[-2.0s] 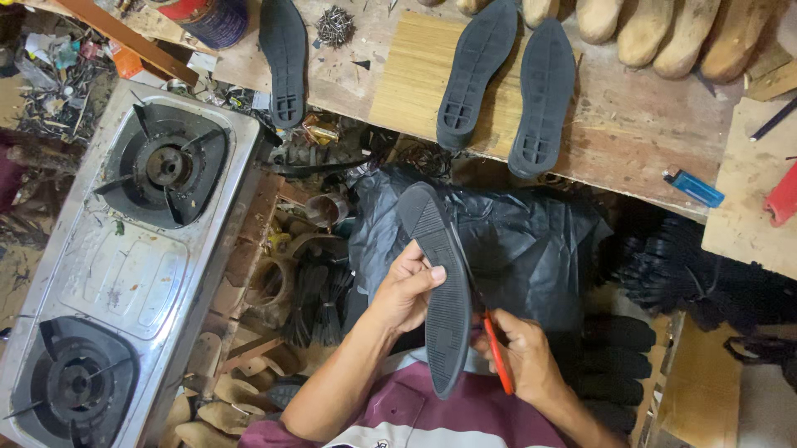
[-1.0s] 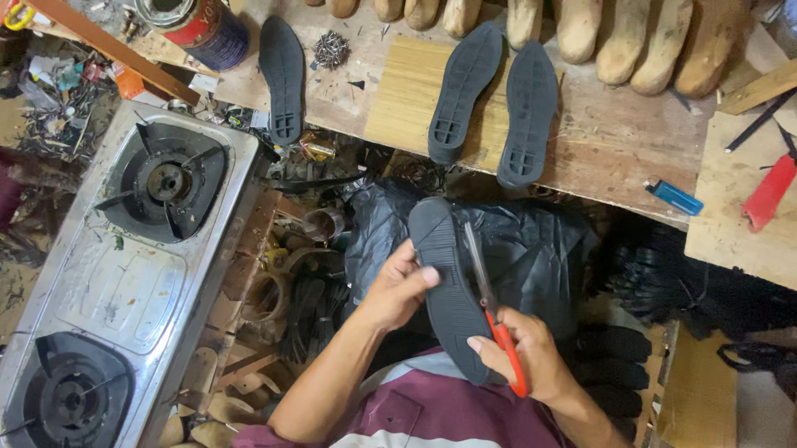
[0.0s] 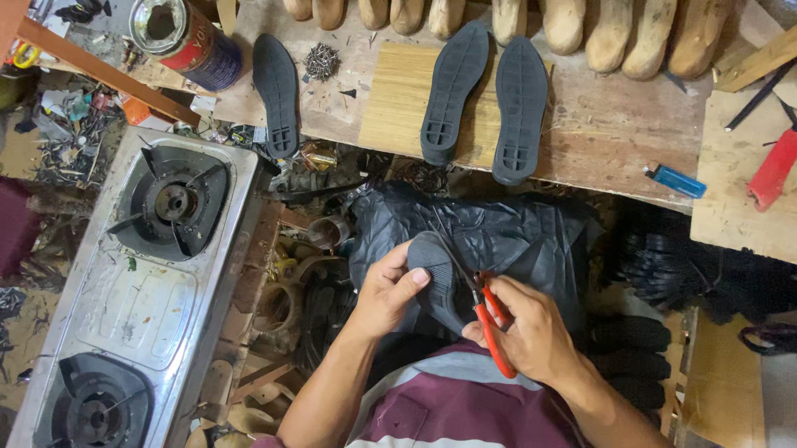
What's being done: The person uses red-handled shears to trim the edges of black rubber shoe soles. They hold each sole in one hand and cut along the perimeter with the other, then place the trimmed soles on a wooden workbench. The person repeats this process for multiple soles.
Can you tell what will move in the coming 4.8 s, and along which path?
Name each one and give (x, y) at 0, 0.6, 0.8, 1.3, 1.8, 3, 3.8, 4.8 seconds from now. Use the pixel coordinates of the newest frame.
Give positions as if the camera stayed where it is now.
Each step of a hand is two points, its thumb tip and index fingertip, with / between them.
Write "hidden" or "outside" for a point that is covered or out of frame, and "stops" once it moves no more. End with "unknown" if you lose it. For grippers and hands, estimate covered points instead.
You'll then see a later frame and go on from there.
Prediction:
red-handled shears: (479, 296) (483, 315) (478, 298) (488, 305) (509, 321) (520, 301) (487, 310) (489, 308)
black rubber shoe sole: (438, 281) (431, 288) (435, 285) (421, 284) (407, 297) (404, 252) (455, 81) (452, 84)
left hand: (424, 274)/(435, 245) (413, 270)/(431, 243) (423, 276)/(433, 247) (413, 288)/(429, 268) (403, 303)/(419, 275) (402, 255)/(405, 227) (462, 136)/(455, 112) (317, 123)/(288, 113)
right hand: (466, 330)/(484, 302) (480, 343)/(467, 316) (463, 332)/(485, 305) (475, 350)/(502, 311) (515, 369)/(533, 338) (508, 333)/(528, 314) (480, 330)/(498, 321) (483, 326)/(500, 300)

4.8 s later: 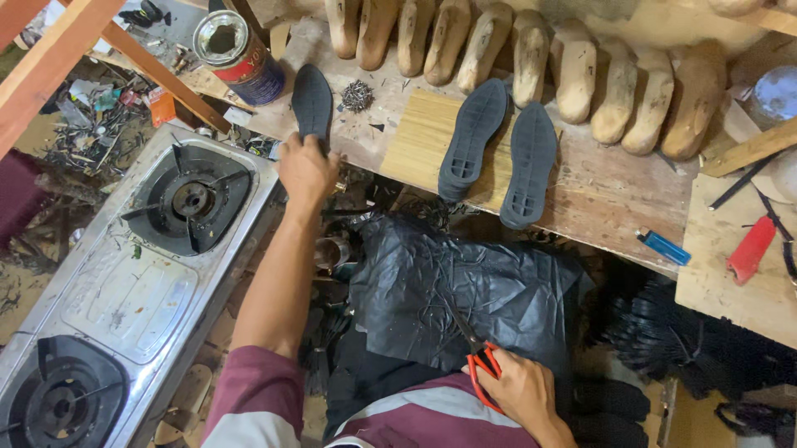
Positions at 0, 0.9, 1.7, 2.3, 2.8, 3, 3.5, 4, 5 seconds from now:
red-handled shears: (477, 350) (485, 360) (467, 350) (478, 366) (477, 362) (480, 367) (491, 368) (494, 371) (494, 359)
black rubber shoe sole: (313, 115) (381, 245) (366, 264) (365, 267) (372, 269) (368, 265) (376, 259) (389, 260) (427, 277)
left hand: (341, 149)/(315, 136) (391, 269)/(390, 256) (386, 283)/(381, 259) (384, 290)/(378, 265) (393, 293)/(386, 266) (385, 294)/(379, 266) (390, 293)/(386, 265) (409, 300)/(406, 269) (431, 300)/(429, 275)
right hand: (470, 367)/(489, 343) (475, 383)/(483, 369) (454, 378)/(471, 368) (468, 402)/(483, 385) (464, 404)/(480, 385) (472, 402)/(489, 387) (486, 410)/(492, 382) (486, 400)/(490, 385) (479, 377)/(478, 370)

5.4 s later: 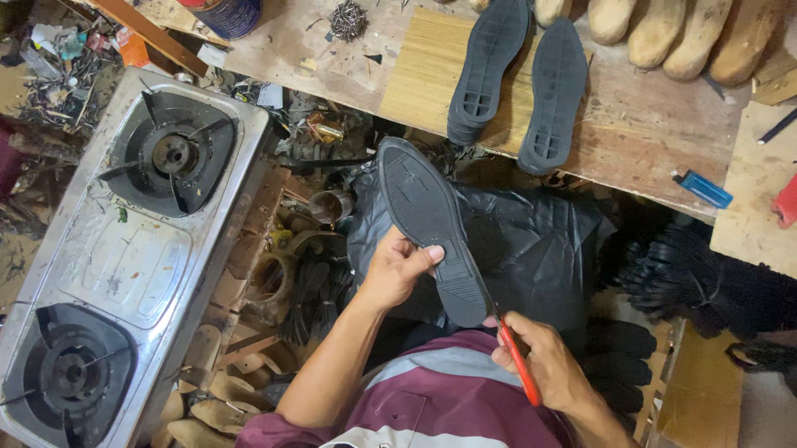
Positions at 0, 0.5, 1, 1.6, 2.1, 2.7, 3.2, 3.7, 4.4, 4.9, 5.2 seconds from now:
red-handled shears: (502, 325) (495, 327) (501, 318) (502, 316) (497, 314) (488, 310) (488, 307) (493, 306) (497, 302) (497, 304) (503, 301)
black rubber shoe sole: (435, 231) (441, 242) (454, 253) (456, 268) (451, 258) (443, 264) (441, 263) (445, 266) (449, 283) (437, 266) (444, 275)
left hand: (440, 251)/(437, 225) (443, 259)/(443, 223) (459, 268)/(461, 239) (458, 284)/(462, 257) (430, 260)/(437, 237) (430, 259)/(433, 235) (431, 258)/(434, 233) (433, 263)/(437, 239) (436, 277)/(445, 253) (421, 260)/(432, 240) (430, 271)/(442, 255)
right hand: (494, 354)/(492, 329) (483, 347)/(483, 340) (496, 341)/(495, 341) (496, 337)/(490, 337) (483, 345)/(493, 328) (465, 340)/(494, 315) (467, 335)/(497, 310) (472, 340)/(501, 315) (475, 340)/(506, 305) (479, 339)/(505, 314) (480, 333)/(509, 303)

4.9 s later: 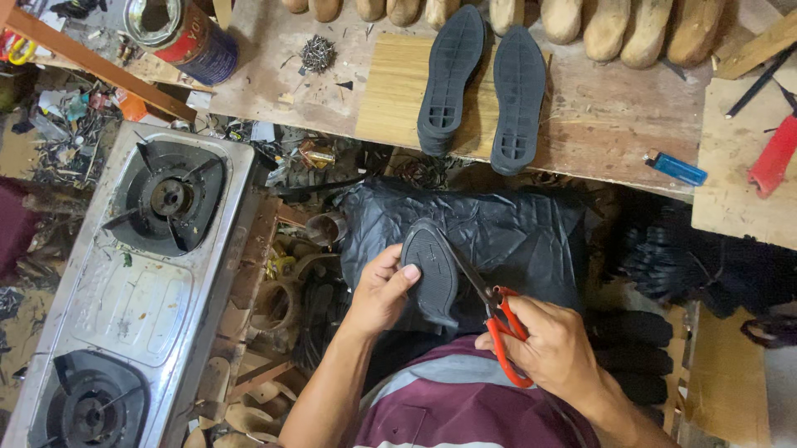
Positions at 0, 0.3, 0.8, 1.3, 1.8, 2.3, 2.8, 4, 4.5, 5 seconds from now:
red-handled shears: (492, 305) (496, 301) (497, 305) (513, 326) (519, 335) (514, 331) (516, 334) (521, 311) (505, 278) (502, 331)
black rubber shoe sole: (431, 274) (438, 283) (429, 293) (417, 298) (433, 302) (426, 306) (428, 310) (459, 324) (447, 288) (383, 235)
left hand: (413, 270)/(423, 249) (424, 280)/(434, 263) (415, 290)/(427, 274) (403, 295)/(416, 273) (415, 303)/(431, 254) (408, 309)/(425, 258) (412, 318)/(432, 258) (441, 328)/(470, 258) (414, 288)/(432, 266) (393, 252)/(368, 207)
right hand: (477, 342)/(501, 314) (476, 336)/(502, 303) (481, 357)/(504, 302) (503, 381)/(526, 330) (518, 393)/(525, 328) (511, 389)/(517, 323) (510, 392)/(523, 331) (505, 358)/(507, 327) (476, 321)/(482, 305) (495, 375)/(505, 352)

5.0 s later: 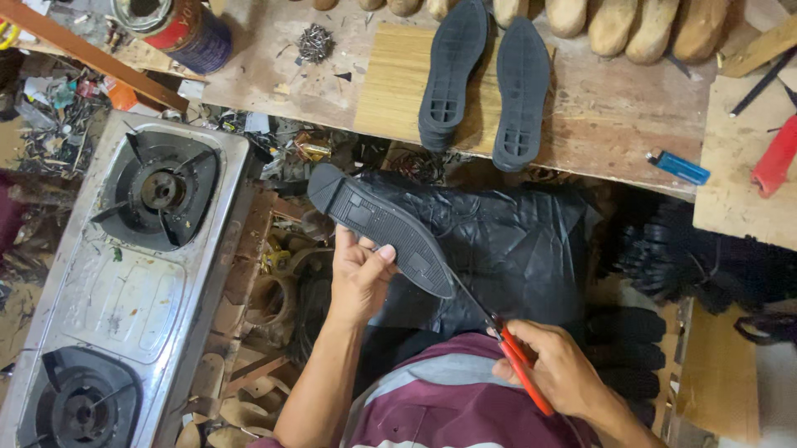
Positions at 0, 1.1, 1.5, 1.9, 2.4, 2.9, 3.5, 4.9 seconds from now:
red-handled shears: (499, 329) (482, 319) (482, 319) (486, 322) (481, 318) (485, 326) stops
black rubber shoe sole: (381, 231) (386, 250) (385, 250) (383, 249) (391, 256) (387, 254) (408, 275) (426, 276)
left hand: (391, 249)/(366, 202) (399, 274)/(377, 223) (400, 274)/(378, 225) (394, 277)/(380, 230) (396, 271)/(386, 237) (380, 264)/(381, 240) (406, 277)/(398, 239) (392, 256)/(402, 226)
right hand: (493, 372)/(503, 350) (464, 358)/(490, 311) (465, 360)/(493, 320) (472, 359)/(496, 332) (465, 359)/(496, 320) (475, 366)/(500, 342) (471, 364)/(494, 340) (467, 349)/(487, 340)

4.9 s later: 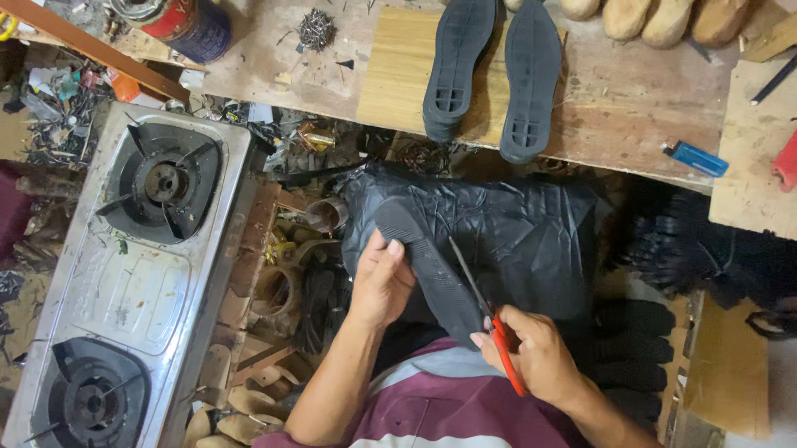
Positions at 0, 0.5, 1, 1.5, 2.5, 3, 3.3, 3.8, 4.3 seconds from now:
red-handled shears: (491, 319) (482, 290) (510, 315) (523, 315) (524, 290) (586, 295) (581, 277) (606, 142) (598, 115)
black rubber shoe sole: (431, 269) (445, 273) (423, 280) (410, 274) (433, 175) (518, 71) (528, 71) (530, 70) (536, 64)
left hand: (396, 249)/(406, 218) (430, 277)/(440, 252) (412, 283)/(426, 253) (397, 281)/(413, 234) (458, 210)/(425, 145) (554, 153)/(532, 135) (546, 150)/(531, 136) (535, 103)/(502, 77) (565, 82)/(509, 46)
right hand: (472, 342)/(492, 334) (459, 330)/(489, 284) (498, 363)/(523, 323) (515, 359)/(540, 333) (511, 319)/(528, 306) (571, 314)/(572, 305) (560, 295)/(571, 285) (587, 157)/(614, 166) (568, 145)/(593, 132)

